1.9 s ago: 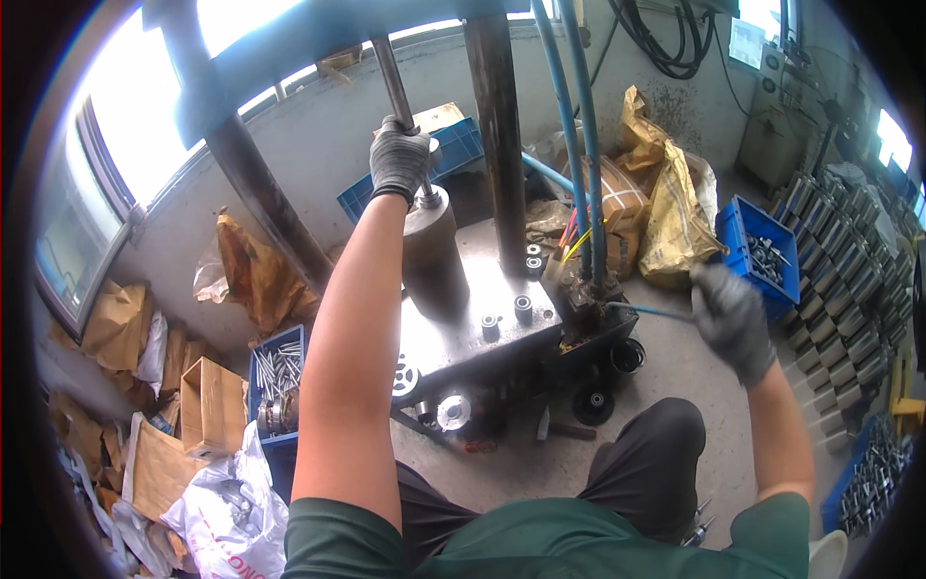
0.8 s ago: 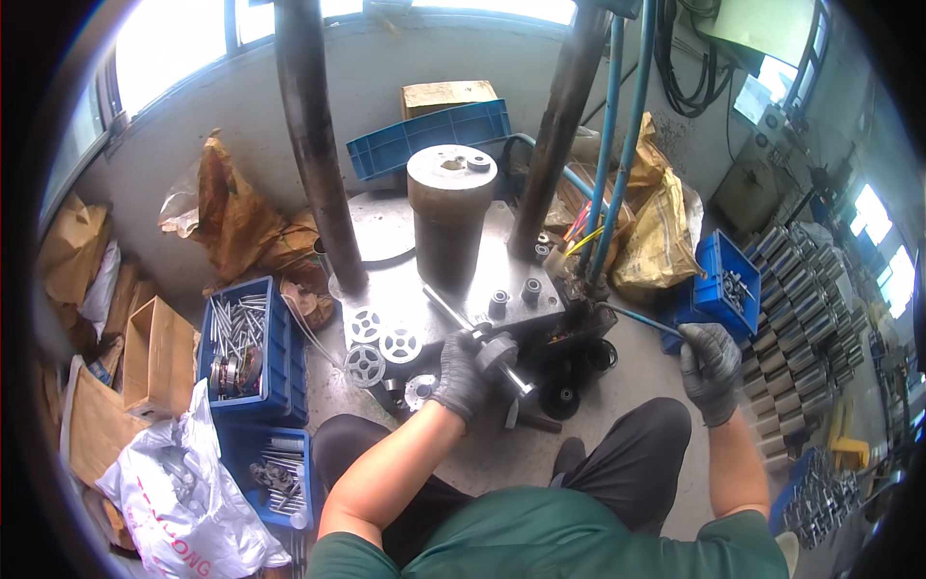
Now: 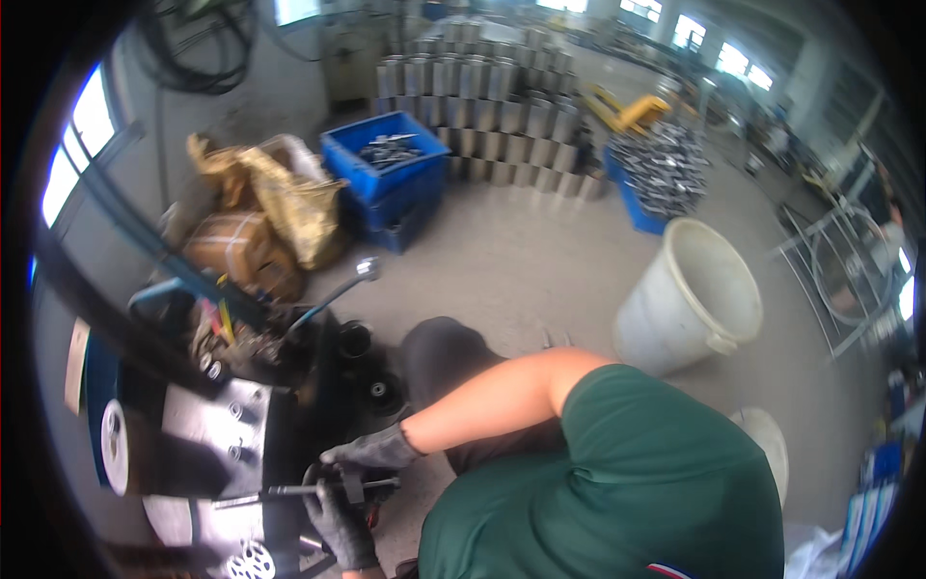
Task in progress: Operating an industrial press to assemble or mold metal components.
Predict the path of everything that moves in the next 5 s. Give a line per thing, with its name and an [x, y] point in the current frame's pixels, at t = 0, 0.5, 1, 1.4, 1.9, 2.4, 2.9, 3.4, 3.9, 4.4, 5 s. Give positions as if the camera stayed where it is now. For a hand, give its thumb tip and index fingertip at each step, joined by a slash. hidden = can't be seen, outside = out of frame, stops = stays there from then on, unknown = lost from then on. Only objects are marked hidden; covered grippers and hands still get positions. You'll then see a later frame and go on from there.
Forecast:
steel shaft with fitted rotor: [344, 488] [326, 426] [533, 316] [574, 342] [557, 339] hidden hidden hidden hidden hidden hidden
left hand: [316, 481]/[318, 466] [354, 493]/[344, 479] [364, 517]/[354, 504] [371, 536]/[365, 526] [377, 537]/[371, 530] [322, 543]/[302, 532] outside outside outside outside outside
right hand: [323, 455]/[331, 482] [349, 402]/[343, 409] [531, 312]/[533, 315] [568, 339]/[569, 334] [559, 338]/[558, 332] [468, 310]/[462, 309] [341, 369]/[339, 370] [359, 343]/[358, 346] [362, 329]/[361, 332] stops

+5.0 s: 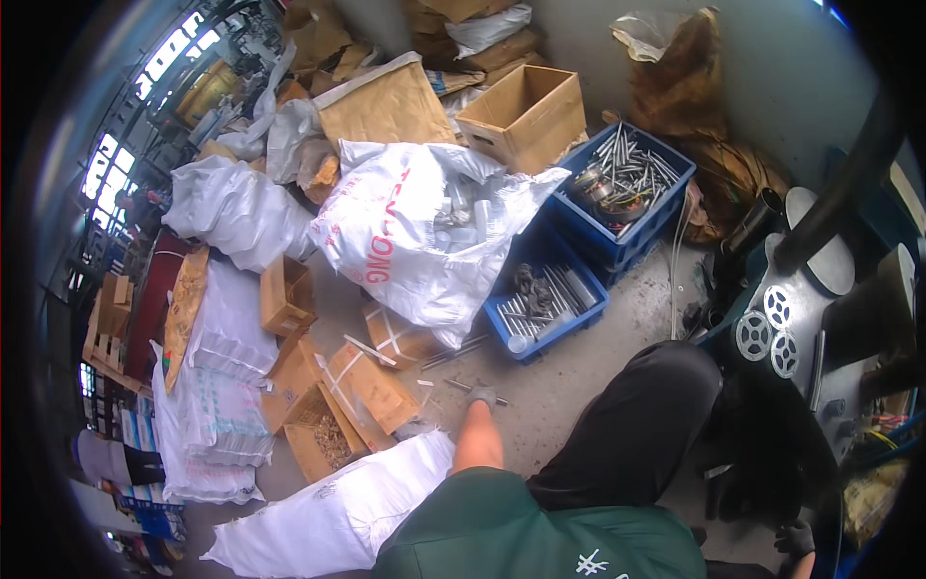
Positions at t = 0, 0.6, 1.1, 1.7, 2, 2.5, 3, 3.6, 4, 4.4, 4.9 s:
steel shaft: [476, 392] [555, 352] [755, 222] [774, 292] [796, 305] [788, 287] [812, 332] [827, 328] [814, 340] [792, 422] [795, 432]
round perforated metal rotor: [784, 355] [784, 355] [784, 355] [784, 355] [784, 355] [784, 355] [784, 355] [784, 355] [784, 355] [784, 355] [774, 387]
small steel bearing: hidden hidden [852, 430] [843, 423] [843, 434] [868, 391] [866, 320] [808, 321] hidden hidden hidden
left hand: [498, 404]/[497, 398] [575, 361]/[572, 361] [768, 269]/[753, 204] [777, 324]/[781, 293] [793, 338]/[796, 319] [792, 324]/[794, 304] [799, 352]/[800, 333] [771, 307]/[768, 278] [773, 308]/[770, 274] [774, 296]/[767, 265] [793, 350]/[793, 323]
right hand: [785, 534]/[784, 529] [779, 509]/[782, 502] [852, 449]/[860, 441] [840, 428]/[845, 426] [840, 431]/[846, 431] [870, 411]/[877, 400] [875, 350]/[886, 324] [809, 337]/[817, 316] [800, 330]/[796, 335] [790, 402]/[792, 391] [805, 421]/[794, 413]

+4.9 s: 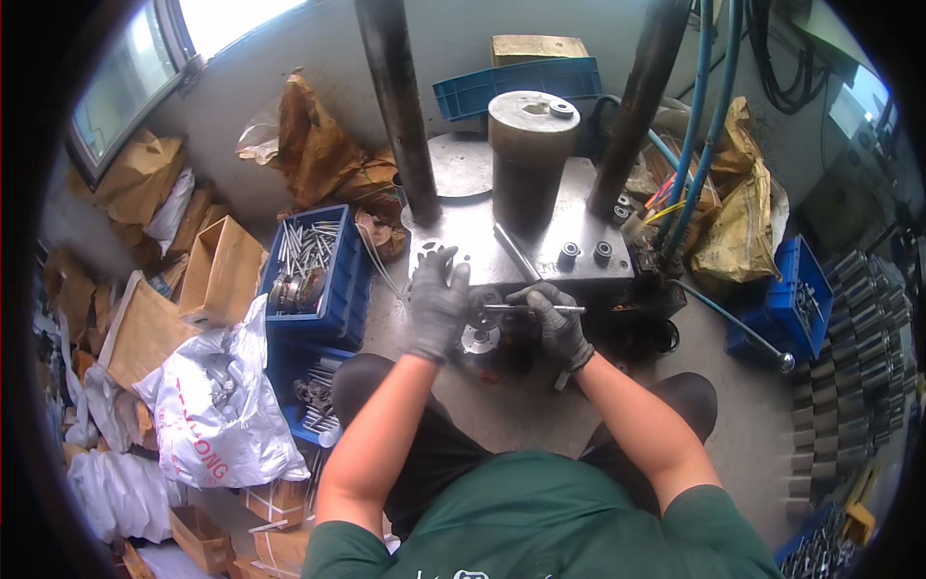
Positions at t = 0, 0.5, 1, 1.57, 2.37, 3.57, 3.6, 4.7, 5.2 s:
blue press lever with ball knob: [731, 317] [731, 317] [731, 317] [731, 317] [731, 317] [731, 317] [731, 317] [707, 335] [710, 336]
steel pressing tube: [517, 252] [517, 252] [517, 252] [517, 252] [506, 240] outside outside [519, 9] [529, 8]
steel shaft: [532, 308] [541, 316] [574, 328] [560, 338] [518, 313] [505, 66] [505, 66] hidden hidden
round perforated metal rotor: [477, 304] [504, 318] [575, 374] [576, 375] [529, 336] [515, 91] [515, 91] [534, 98] [545, 101]
left hand: [462, 268]/[448, 251] [493, 305]/[495, 303] [571, 353]/[581, 355] [577, 351]/[589, 356] [542, 327]/[540, 322] [526, 75]/[522, 74] [526, 76]/[521, 75] [538, 52]/[530, 60] [545, 54]/[532, 56]
right hand: [529, 295]/[516, 299] [532, 304]/[527, 312] [556, 317]/[558, 310] [542, 307]/[547, 319] [604, 337]/[594, 326] [601, 369]/[586, 355] [602, 371]/[588, 357] [706, 407]/[716, 402] [711, 401]/[722, 400]

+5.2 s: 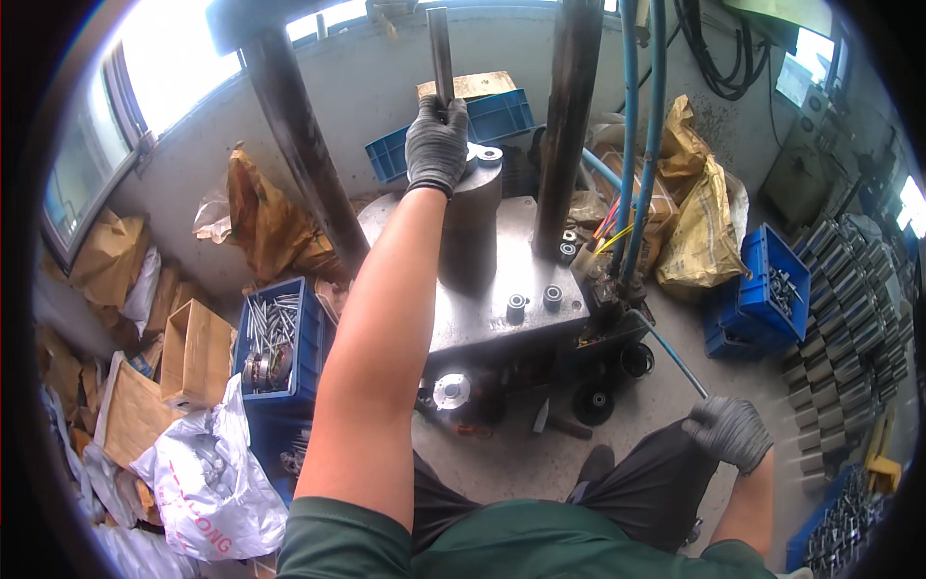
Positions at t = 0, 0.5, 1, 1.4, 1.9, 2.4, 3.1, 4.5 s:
blue press lever with ball knob: [677, 360] [676, 358] [676, 358] [675, 357] [693, 314] [680, 334] [679, 362] [678, 344]
steel pressing tube: [440, 55] [440, 56] [439, 56] [438, 59] [434, 61] [439, 67] [437, 67] [434, 76]
left hand: [457, 104]/[446, 108] [463, 114]/[426, 76] [463, 113]/[424, 73] [464, 114]/[424, 76] [458, 113]/[423, 87] [430, 111]/[440, 105] [431, 104]/[445, 108] [434, 101]/[448, 121]
right hand: [687, 428]/[700, 423] [690, 424]/[700, 419] [692, 424]/[700, 418] [693, 421]/[700, 417] [749, 279]/[746, 264] [728, 357]/[720, 344] [697, 428]/[700, 425] [717, 385]/[712, 372]

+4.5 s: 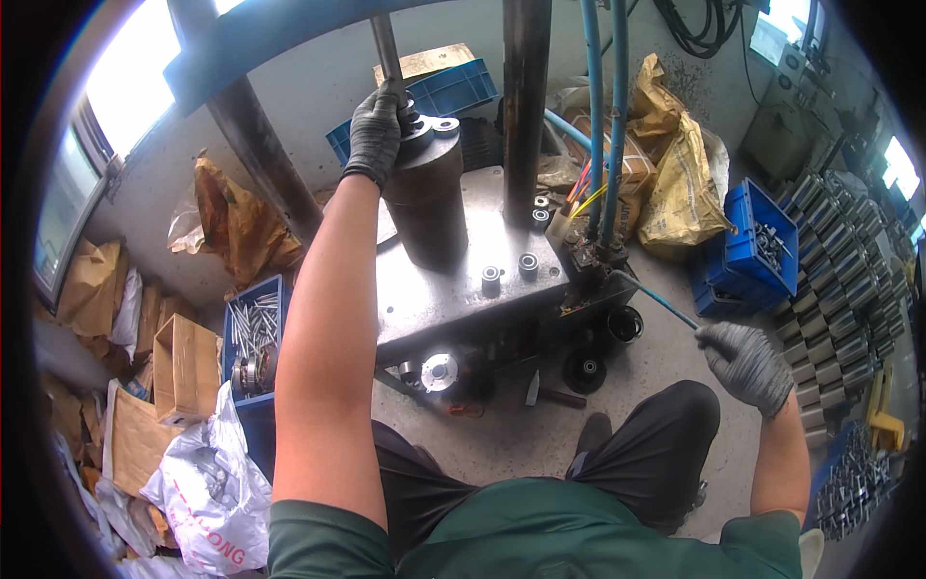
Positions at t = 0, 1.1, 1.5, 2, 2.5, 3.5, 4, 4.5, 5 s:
blue press lever with ball knob: [666, 305] [675, 227] [676, 222] [677, 257] [695, 303] stops
steel pressing tube: [386, 52] [382, 54] [396, 53] [396, 53] [396, 53] [376, 51] [392, 55] [385, 61] [294, 124]
round perforated metal rotor: [412, 130] [406, 128] [410, 134] [410, 134] [410, 134] [399, 126] [416, 132] [408, 129] [388, 119]
small steel bearing: [491, 272] [491, 272] [491, 272] [490, 275] [542, 293] [550, 289] [487, 202] [427, 126] [439, 126]
left hand: [389, 78]/[407, 96] [363, 88]/[374, 90] [485, 246]/[487, 224] [487, 282]/[485, 276] [529, 293]/[535, 275] [403, 81]/[388, 89] [420, 112]/[406, 102] [414, 110]/[403, 103] [376, 103]/[336, 100]
right hand: [710, 346]/[704, 334] [699, 139]/[698, 130] [682, 132]/[699, 139] [713, 202]/[711, 192] [559, 342]/[557, 310] [546, 298]/[547, 289] [520, 223]/[521, 212] [436, 135]/[433, 123] [433, 136]/[442, 115]

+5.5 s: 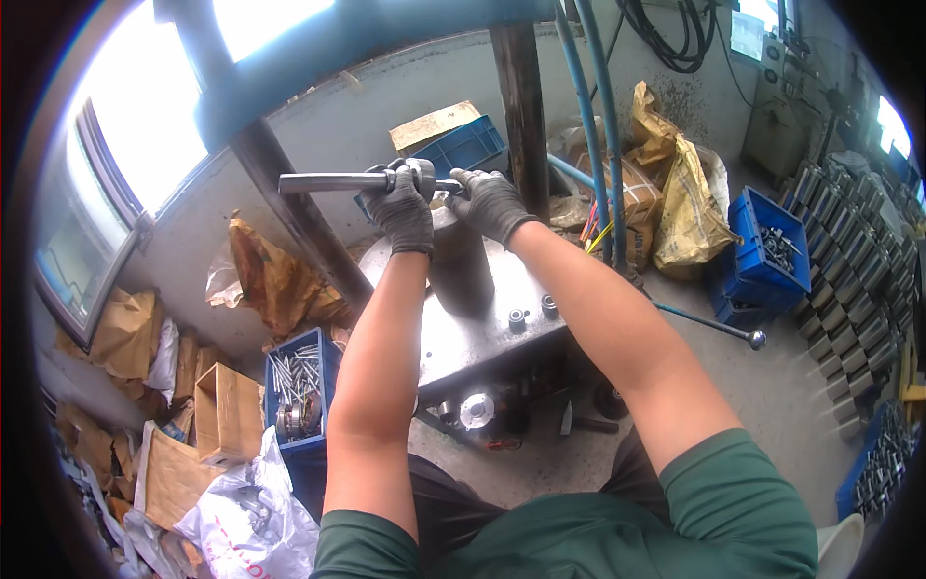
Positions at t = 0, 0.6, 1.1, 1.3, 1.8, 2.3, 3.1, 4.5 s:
blue press lever with ball knob: [700, 318] [672, 310] [697, 287] [672, 256] [672, 246] [679, 277] [675, 315] [679, 325]
steel pressing tube: [331, 182] [353, 137] [384, 109] [373, 112] [384, 89] [407, 74] stops
round perforated metal rotor: [415, 181] [426, 167] [441, 159] [433, 160] [430, 153] [434, 148] stops
left hand: [403, 165]/[381, 164] [420, 153]/[406, 150] [439, 146]/[426, 139] [432, 146]/[417, 137] [429, 136]/[418, 127] [445, 129]/[431, 123] stops
right hand: [451, 198]/[454, 174] [695, 332]/[694, 323] [728, 245]/[729, 237] [694, 160]/[694, 149] [682, 151]/[675, 140] [701, 216]/[697, 163] [714, 356]/[699, 337] [717, 357]/[709, 344]

